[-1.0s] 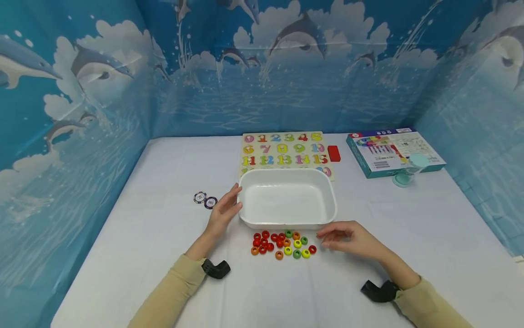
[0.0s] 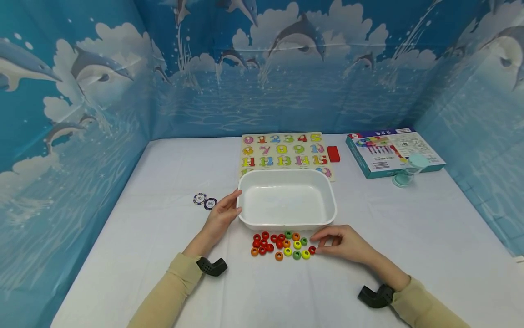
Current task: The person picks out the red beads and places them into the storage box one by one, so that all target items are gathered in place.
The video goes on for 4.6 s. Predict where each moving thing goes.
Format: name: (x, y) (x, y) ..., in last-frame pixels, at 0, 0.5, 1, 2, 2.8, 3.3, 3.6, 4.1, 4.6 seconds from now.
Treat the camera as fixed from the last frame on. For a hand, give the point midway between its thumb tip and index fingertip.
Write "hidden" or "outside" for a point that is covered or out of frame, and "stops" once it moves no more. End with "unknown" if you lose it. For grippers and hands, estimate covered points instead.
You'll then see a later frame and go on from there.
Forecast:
red bead: (312, 250) (312, 249) (315, 248) (261, 184) (258, 196) stops
right hand: (323, 245) (321, 248) (324, 248) (270, 182) (265, 186) (286, 218) (287, 245) stops

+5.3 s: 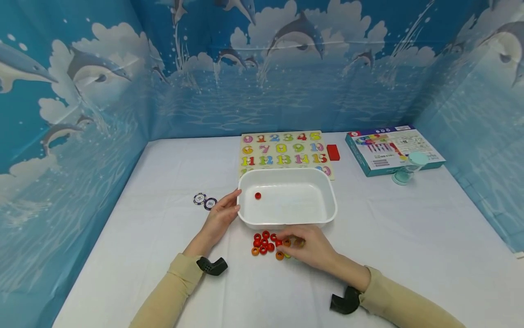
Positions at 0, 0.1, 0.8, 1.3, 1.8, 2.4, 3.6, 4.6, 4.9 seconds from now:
red bead: (278, 242) (278, 243) (263, 172) (262, 190) (263, 194) stops
red bead: (282, 236) (282, 236) (282, 236) (282, 236) (282, 236) (282, 236) (282, 235) (284, 243) (287, 216)
right hand: (285, 245) (286, 243) (273, 171) (270, 190) (271, 193) (289, 203) (288, 237) (290, 244) (295, 217)

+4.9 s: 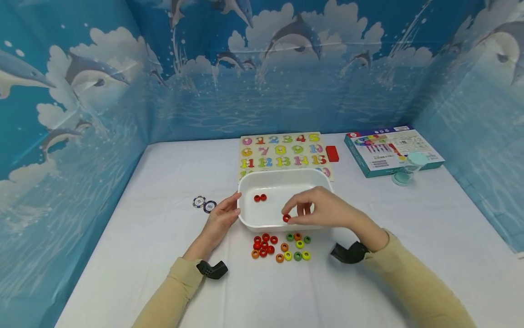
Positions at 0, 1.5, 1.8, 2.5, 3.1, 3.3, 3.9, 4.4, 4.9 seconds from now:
red bead: (287, 218) (270, 196) stops
red bead: (270, 250) (270, 250) (270, 250) (270, 250) (272, 249) (272, 249) (272, 245) (274, 180) (273, 187)
right hand: (294, 219) (275, 190) (278, 179) (275, 250) (275, 250) (275, 250) (277, 246) (282, 181) (280, 185)

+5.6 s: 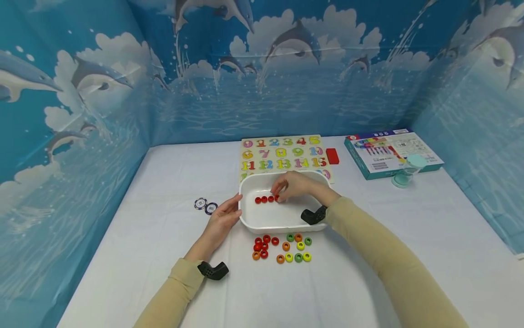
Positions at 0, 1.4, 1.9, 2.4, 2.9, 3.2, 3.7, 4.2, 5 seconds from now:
red bead: (275, 241) (275, 241) (275, 241) (276, 242) (276, 250) (288, 223) (282, 185) (283, 195) (283, 198)
right hand: (283, 197) (283, 247) (281, 244) (282, 244) (284, 252) (296, 225) (288, 185) (290, 194) (288, 193)

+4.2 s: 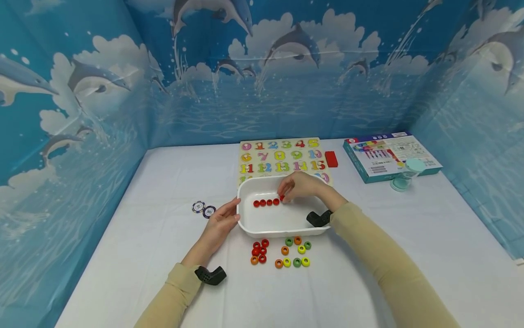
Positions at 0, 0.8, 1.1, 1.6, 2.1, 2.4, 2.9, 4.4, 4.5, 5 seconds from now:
red bead: (262, 259) (262, 259) (262, 259) (262, 259) (263, 259) (264, 259) (270, 230) (258, 215) stops
right hand: (289, 198) (286, 197) (274, 238) (268, 260) (269, 261) (269, 261) (275, 231) (264, 203) (266, 205) (268, 254)

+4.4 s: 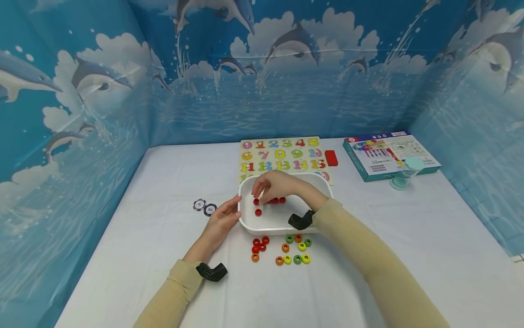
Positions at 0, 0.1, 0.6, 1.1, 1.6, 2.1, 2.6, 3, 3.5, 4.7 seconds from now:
red bead: (263, 248) (263, 248) (263, 248) (263, 248) (263, 248) (266, 254) (267, 212) (260, 193) (264, 209) (265, 211)
right hand: (264, 200) (266, 202) (269, 249) (269, 254) (270, 250) (270, 256) (273, 215) (266, 191) (270, 207) (278, 240)

